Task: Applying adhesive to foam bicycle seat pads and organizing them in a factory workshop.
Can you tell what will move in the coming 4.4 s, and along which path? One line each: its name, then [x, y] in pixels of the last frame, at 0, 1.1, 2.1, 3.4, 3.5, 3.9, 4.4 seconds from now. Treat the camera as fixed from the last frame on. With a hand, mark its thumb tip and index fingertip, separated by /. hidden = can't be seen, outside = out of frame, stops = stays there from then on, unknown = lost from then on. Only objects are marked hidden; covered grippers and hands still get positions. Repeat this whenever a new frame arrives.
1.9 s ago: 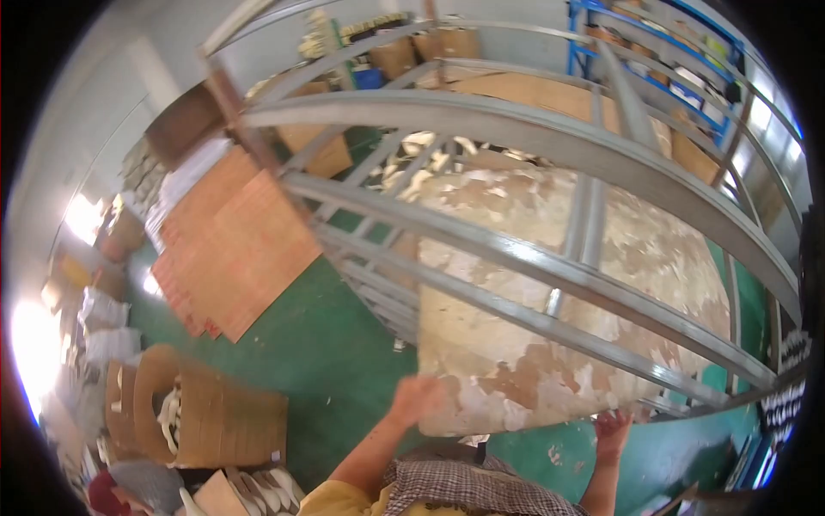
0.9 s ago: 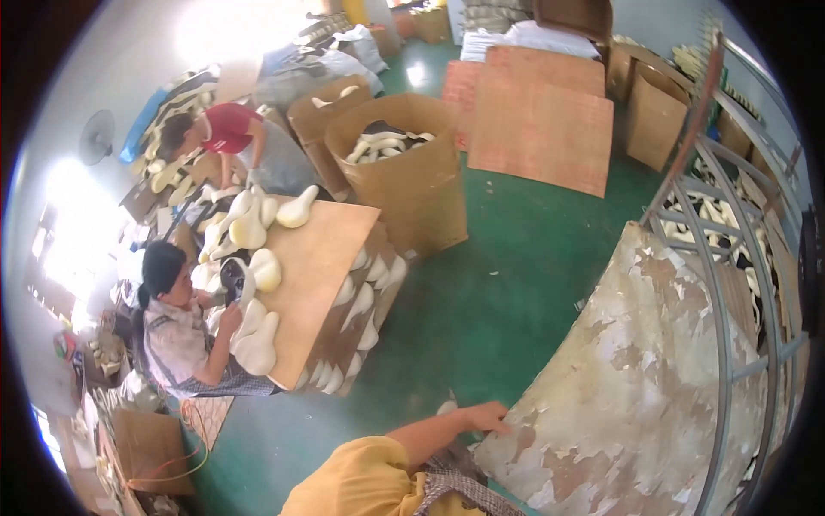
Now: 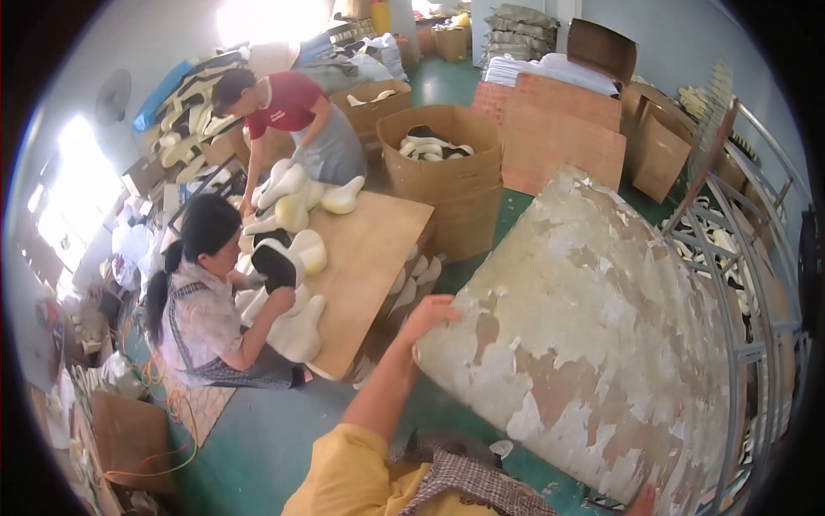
board with peeling white coating: [580, 335] [548, 178] [546, 107] [575, 87] [565, 86] [544, 104] [565, 107]
left hand: [460, 315]/[466, 310] [375, 75]/[391, 72] [491, 66]/[497, 65] [560, 38]/[562, 44] [545, 38]/[547, 43] [503, 63]/[508, 66] [565, 65]/[555, 55]
right hand: [631, 507]/[653, 487] [690, 397]/[701, 382] [591, 115]/[609, 116] [601, 172]/[606, 177] [601, 161]/[606, 166] [608, 156]/[609, 158] [625, 142]/[629, 142]

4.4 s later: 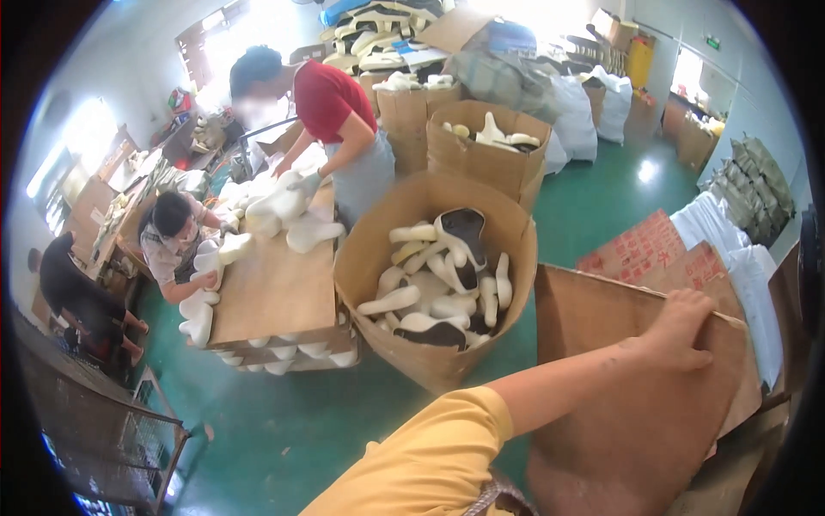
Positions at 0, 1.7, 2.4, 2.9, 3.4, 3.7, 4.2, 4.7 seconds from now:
board with peeling white coating: [625, 406] [377, 410] [309, 394] [329, 389] [306, 379] [254, 367] [191, 428] [176, 461]
left hand: [704, 356]/[712, 310] [352, 447]/[322, 436] [408, 399]/[383, 390] [367, 384]/[344, 373] outside outside outside [345, 506]/[343, 515]
right hand: outside [559, 407]/[559, 389] [493, 371]/[492, 364] [494, 390]/[491, 379] [445, 389]/[439, 368] [376, 401]/[374, 388] [282, 447]/[277, 436] [242, 457]/[250, 446]

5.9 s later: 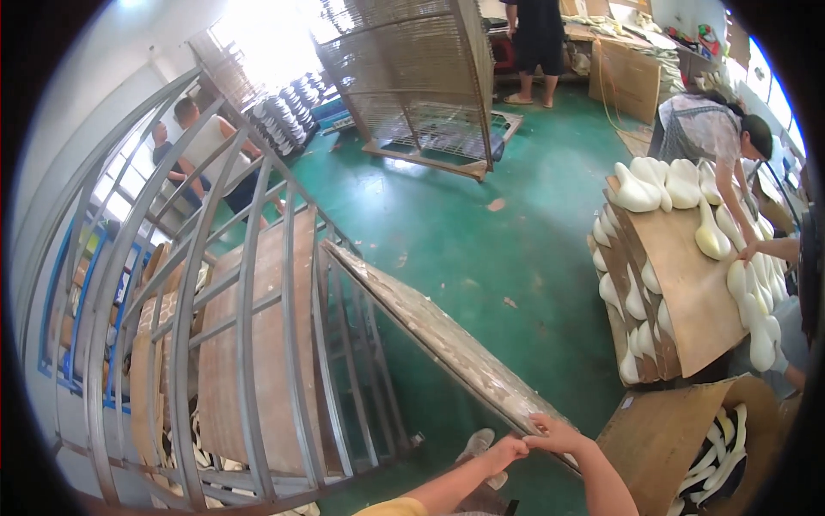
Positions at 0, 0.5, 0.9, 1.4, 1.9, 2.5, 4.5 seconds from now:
board with peeling white coating: [445, 338] [540, 412] [528, 457] outside outside outside outside
worn brown plywood board: [436, 351] [544, 432] [524, 485] outside outside outside outside
left hand: [523, 448]/[534, 436] [434, 341]/[439, 326] [457, 362]/[467, 346] [498, 464]/[514, 453] [496, 477]/[499, 478] outside outside
right hand: [530, 434]/[531, 418] [502, 432]/[504, 430] [485, 462]/[486, 459] outside outside outside outside

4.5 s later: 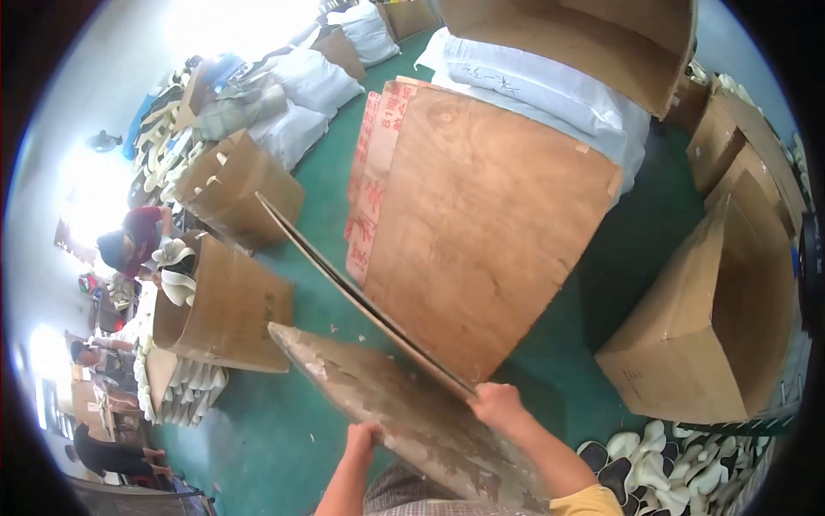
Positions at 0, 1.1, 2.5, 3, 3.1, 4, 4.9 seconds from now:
board with peeling white coating: [406, 413] [264, 230] [264, 230] [264, 230] [264, 230] hidden hidden
worn brown plywood board: [400, 432] [262, 232] [262, 232] [262, 232] [262, 232] hidden hidden
plywood sheet with faded red print: [367, 307] [386, 227] [386, 227] [386, 227] [386, 227] hidden hidden
left hand: [379, 428]/[380, 425] [378, 417]/[383, 413] [254, 400]/[259, 403] [244, 385]/[249, 388] [239, 374]/[244, 377] [236, 392]/[241, 394] [258, 501]/[264, 500]
right hand: [471, 402]/[483, 400] [580, 354]/[596, 339] [349, 284]/[352, 287] [287, 265]/[290, 269] [308, 274]/[314, 277] [282, 289]/[289, 291] [223, 413]/[228, 412]

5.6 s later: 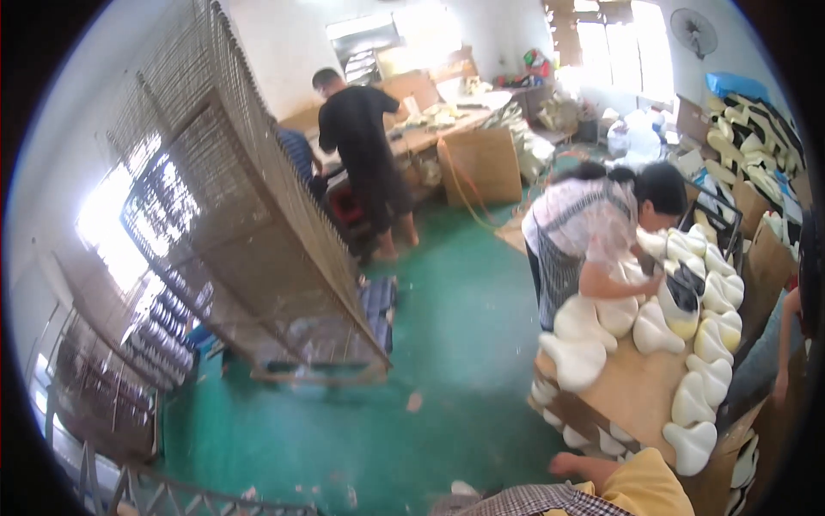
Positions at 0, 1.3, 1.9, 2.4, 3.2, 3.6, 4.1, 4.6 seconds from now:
metal spray gun: hidden [428, 129] [428, 129] [428, 129] [443, 133] [479, 109] [499, 113] [501, 109]
orange and yellow hoses: hidden [457, 194] [457, 194] [426, 183] [476, 152] [518, 153] [544, 138] [547, 137]
left hand: outside [410, 221]/[410, 223] [421, 151]/[421, 154] [423, 150]/[422, 155] [442, 120]/[444, 121] [478, 100]/[480, 98] [499, 106]/[501, 104] [502, 102]/[503, 101]
right hand: [546, 473]/[550, 474] [515, 256]/[515, 259] [486, 176]/[486, 180] [437, 172]/[444, 178] [488, 115]/[490, 115] [565, 135]/[568, 138] [587, 78]/[593, 78] [589, 95]/[592, 96]

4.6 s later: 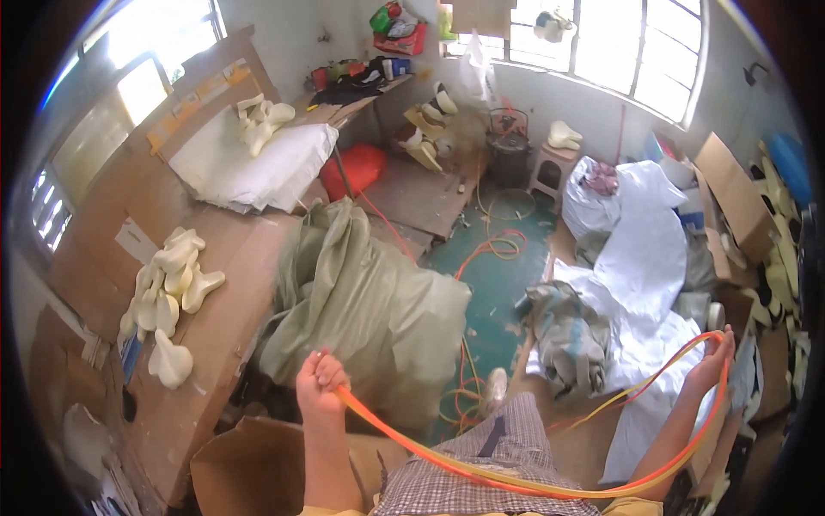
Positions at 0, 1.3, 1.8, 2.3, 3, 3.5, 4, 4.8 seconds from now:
metal spray gun: [322, 361] [278, 138] [280, 118] [304, 124] hidden hidden hidden hidden
orange and yellow hoses: [528, 488] [414, 179] [401, 104] [414, 172] [463, 361] stops
green woven sack of foam pads: [367, 316] [367, 316] [367, 316] [367, 316] [333, 300] [346, 285] [345, 265] [304, 224]
left hand: [315, 351]/[320, 351] [285, 123]/[291, 120] [292, 99]/[297, 98] [336, 147]/[337, 152] [353, 264]/[367, 279] [401, 222]/[403, 241] [409, 201]/[408, 223] [370, 168]/[368, 188]
right hand: [731, 336]/[729, 327] [480, 79]/[486, 81] [401, 26]/[403, 24] [422, 101]/[423, 102] [287, 160]/[282, 165] [305, 266]/[288, 275] [308, 246]/[311, 253] [244, 190]/[243, 196]

